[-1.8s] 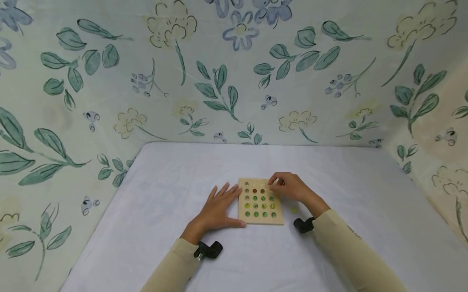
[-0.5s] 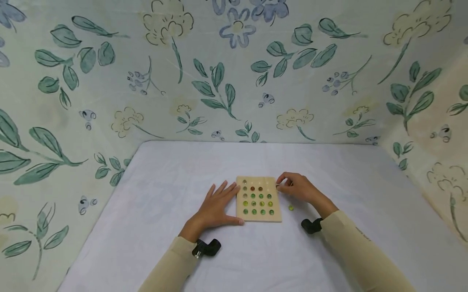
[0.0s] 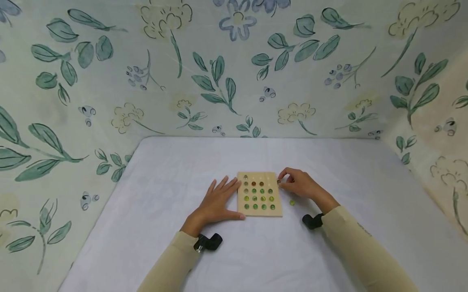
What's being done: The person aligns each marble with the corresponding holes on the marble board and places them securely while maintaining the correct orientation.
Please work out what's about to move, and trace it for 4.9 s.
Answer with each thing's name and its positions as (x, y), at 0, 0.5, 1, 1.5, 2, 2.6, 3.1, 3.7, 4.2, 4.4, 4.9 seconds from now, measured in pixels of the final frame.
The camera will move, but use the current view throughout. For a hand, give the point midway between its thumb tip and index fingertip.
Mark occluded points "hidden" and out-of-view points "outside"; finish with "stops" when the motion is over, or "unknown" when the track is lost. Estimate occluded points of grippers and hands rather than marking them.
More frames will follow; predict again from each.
dark amber marble: (279, 181) (279, 182) (279, 187) (279, 186) (277, 184) (271, 183) stops
right hand: (284, 182) (284, 184) (284, 187) (283, 186) (282, 184) (276, 184) (273, 184) (274, 185) (281, 185) (285, 187) (292, 192)

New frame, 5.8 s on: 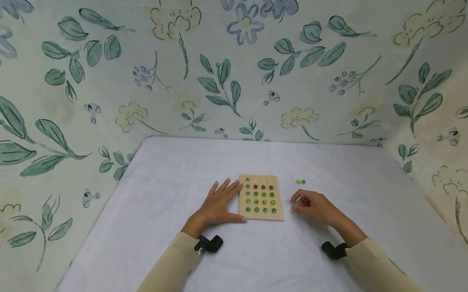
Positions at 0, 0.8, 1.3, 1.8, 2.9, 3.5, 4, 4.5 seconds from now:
yellow-green marble: (293, 208) (294, 207) (294, 207) (294, 206) (277, 186) (267, 179) (261, 178) (256, 179)
right hand: (296, 207) (299, 208) (298, 208) (298, 208) (282, 187) (271, 180) (264, 179) (260, 180)

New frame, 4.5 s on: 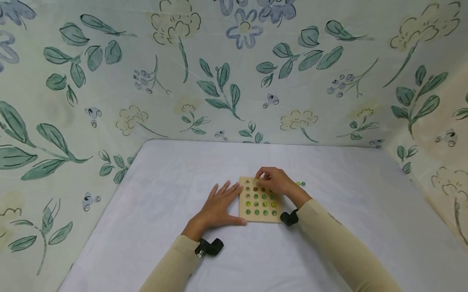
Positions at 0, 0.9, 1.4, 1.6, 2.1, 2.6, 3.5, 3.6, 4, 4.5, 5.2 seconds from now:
right hand: (260, 182) (259, 183) (260, 182) (262, 181) (275, 180) (291, 178) (304, 181) stops

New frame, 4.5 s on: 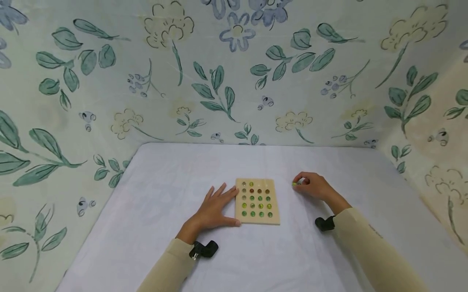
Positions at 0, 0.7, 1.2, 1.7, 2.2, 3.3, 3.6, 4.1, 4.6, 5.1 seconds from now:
yellow-green marble: (294, 184) (295, 183) (293, 181) (282, 180) (270, 179) (260, 183) stops
right hand: (299, 186) (299, 184) (298, 183) (286, 181) (274, 181) (264, 184) (263, 185) (264, 184) (274, 181) (291, 179)

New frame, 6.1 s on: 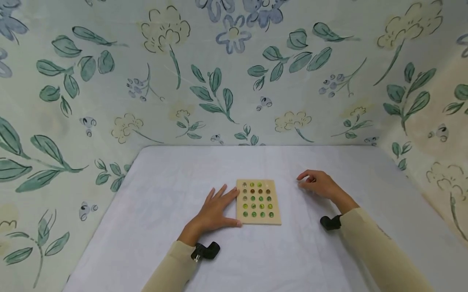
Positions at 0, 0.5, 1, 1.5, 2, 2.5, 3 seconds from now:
blue-green marble: (299, 183) (299, 183) (300, 185) (301, 184) (293, 178) (277, 181) (270, 183)
right hand: (303, 184) (304, 185) (305, 187) (305, 186) (297, 181) (280, 182) (273, 185)

